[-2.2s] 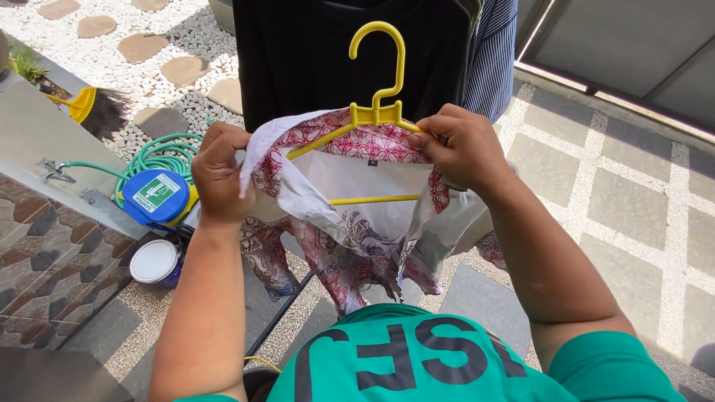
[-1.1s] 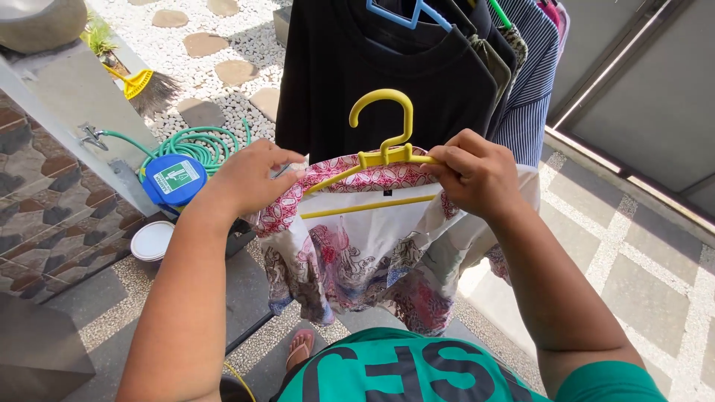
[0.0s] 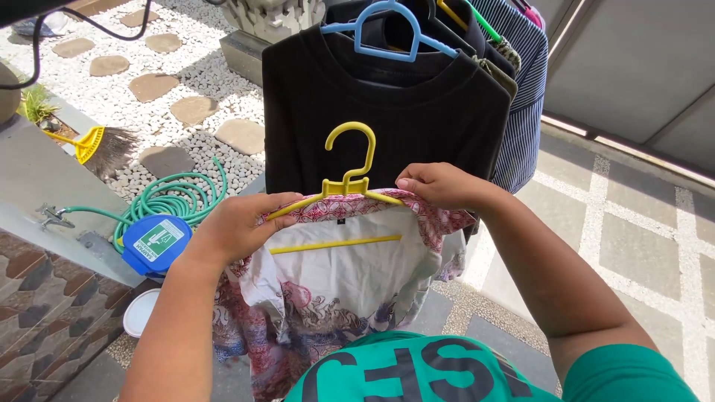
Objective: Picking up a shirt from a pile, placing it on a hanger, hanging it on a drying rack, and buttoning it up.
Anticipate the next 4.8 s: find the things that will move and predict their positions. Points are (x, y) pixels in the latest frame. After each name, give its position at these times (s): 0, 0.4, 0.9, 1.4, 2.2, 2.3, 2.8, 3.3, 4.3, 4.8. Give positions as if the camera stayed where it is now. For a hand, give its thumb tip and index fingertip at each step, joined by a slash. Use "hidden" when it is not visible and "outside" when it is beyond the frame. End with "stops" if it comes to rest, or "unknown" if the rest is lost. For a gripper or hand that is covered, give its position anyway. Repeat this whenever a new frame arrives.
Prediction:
white and pink patterned shirt: (335, 279) (332, 242) (329, 167) (327, 160) (351, 166) (353, 163) (352, 166) (366, 169) (352, 172) (351, 173)
yellow plastic hanger: (345, 188) (364, 126) (378, 20) (358, 34) (365, 44) stops
left hand: (291, 214)/(300, 195) (304, 152)/(303, 150) (282, 25)/(292, 12) (276, 51)/(277, 51) (301, 159)/(302, 151) (303, 167)/(304, 163) (297, 182)/(297, 188) (364, 186)/(359, 193) (355, 194)/(360, 191) (355, 196)/(356, 187)
right hand: (399, 178)/(397, 187) (409, 161)/(399, 148) (408, 77)/(410, 54) (406, 77)/(406, 63) (427, 183)/(433, 183) (414, 194)/(425, 191) (422, 196)/(428, 194) (374, 190)/(376, 193) (373, 203)/(369, 199) (358, 199)/(371, 186)

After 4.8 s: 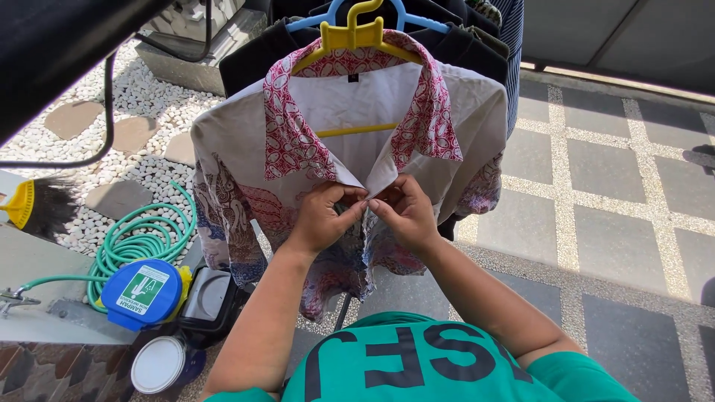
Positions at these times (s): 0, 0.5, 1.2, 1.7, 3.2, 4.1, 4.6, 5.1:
left hand: (367, 203)/(365, 192) (361, 199)/(362, 191) (355, 193)/(356, 193) (357, 198)/(357, 198) (361, 201)/(366, 198) (361, 195)/(366, 198) (356, 188)/(363, 188) (358, 180)/(364, 190)
right hand: (370, 204)/(379, 187) (374, 197)/(383, 196) (376, 198)/(381, 198) (379, 202)/(378, 209) (374, 194)/(381, 199) (373, 196)/(375, 197) (364, 190)/(369, 193) (366, 193)/(369, 194)

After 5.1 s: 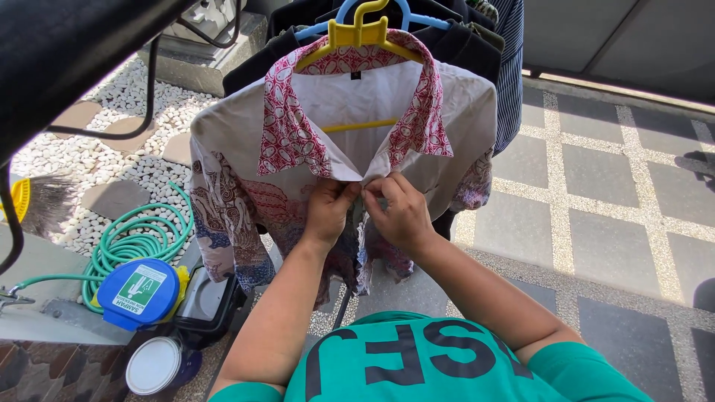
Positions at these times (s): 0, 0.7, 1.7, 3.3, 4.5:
left hand: (358, 178)/(364, 187) (359, 177)/(365, 190) (372, 212)/(367, 200) (366, 215)/(366, 217) (371, 209)/(356, 192)
right hand: (366, 190)/(369, 191) (363, 191)/(364, 187) (367, 226)/(377, 196) unknown

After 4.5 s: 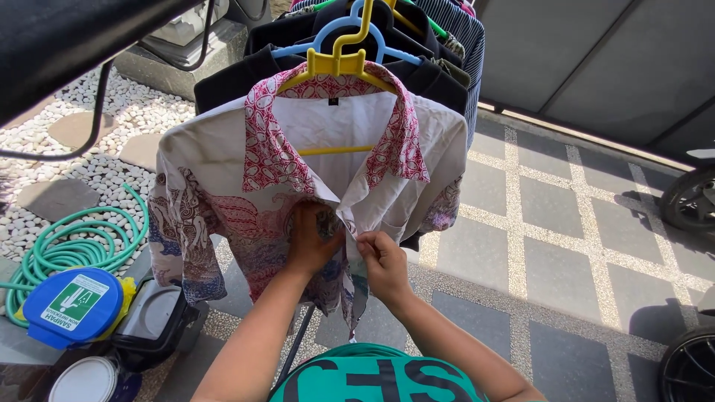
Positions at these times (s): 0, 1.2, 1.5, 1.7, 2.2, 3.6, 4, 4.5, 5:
white and pink patterned shirt: (324, 195) (329, 208) (328, 211) (329, 210) (331, 215) (325, 213) (325, 209) (323, 210) (320, 212)
left hand: (340, 229)/(326, 211) (314, 269)/(317, 259) (328, 274)/(322, 268) (339, 277)/(334, 274) (344, 275)/(344, 276) (334, 271)/(337, 261) (329, 263)/(348, 253) (330, 260)/(331, 258) (330, 265)/(341, 263)
right hand: (363, 243)/(357, 242) (357, 254)/(358, 251) (356, 263)/(357, 263) (353, 271)/(355, 271) (364, 277)/(365, 278) (336, 270)/(342, 266) (340, 269)/(345, 265) (343, 265)/(342, 261) (343, 271)/(347, 271)

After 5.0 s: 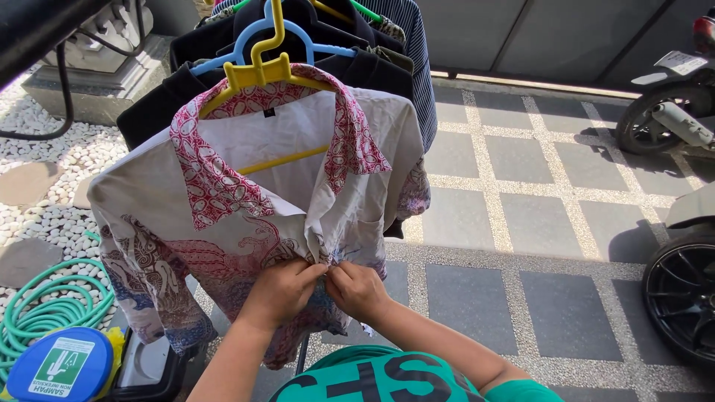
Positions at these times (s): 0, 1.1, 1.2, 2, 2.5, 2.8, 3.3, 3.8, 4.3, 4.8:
left hand: (312, 274)/(322, 270) (324, 276)/(313, 263) (324, 275)/(318, 266) (336, 305)/(324, 282) (322, 302)/(320, 296) (304, 310)/(302, 303) (302, 317)/(300, 306) (347, 324)/(342, 312) (347, 312)/(342, 307) (336, 307)/(334, 311)
right hand: (327, 277)/(331, 275) (324, 266)/(324, 267) (326, 268)/(326, 268) (333, 288)/(334, 287) (335, 293)/(336, 285) (347, 287)/(349, 283) (359, 298)/(364, 295) (356, 312)/(359, 309) (350, 309)/(353, 309) (353, 306)/(358, 306)

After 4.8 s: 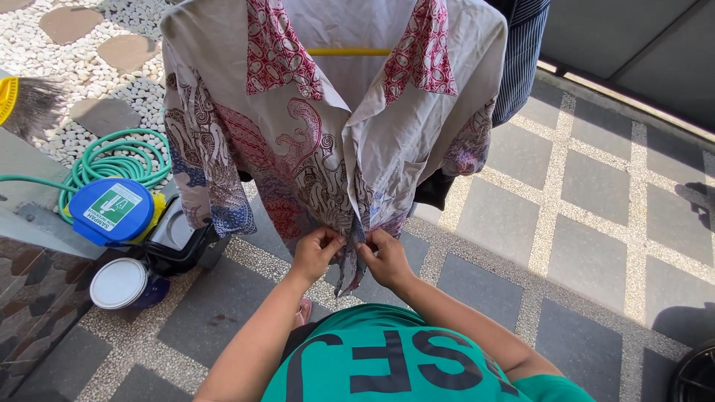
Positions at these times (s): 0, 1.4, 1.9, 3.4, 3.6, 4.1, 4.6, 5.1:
left hand: (345, 239)/(342, 242) (355, 236)/(357, 240) (355, 242)/(353, 244) (352, 237)/(364, 225) (354, 234)/(356, 228) (356, 233)/(355, 232) (347, 230)/(359, 232) (353, 236)/(347, 212)
right hand: (361, 245)/(365, 247) (359, 244)/(361, 240) (366, 238)/(368, 240) (362, 242)/(367, 239) (364, 238)/(364, 232) (369, 236)/(365, 233) (364, 232)/(359, 231) (366, 244)/(369, 243)

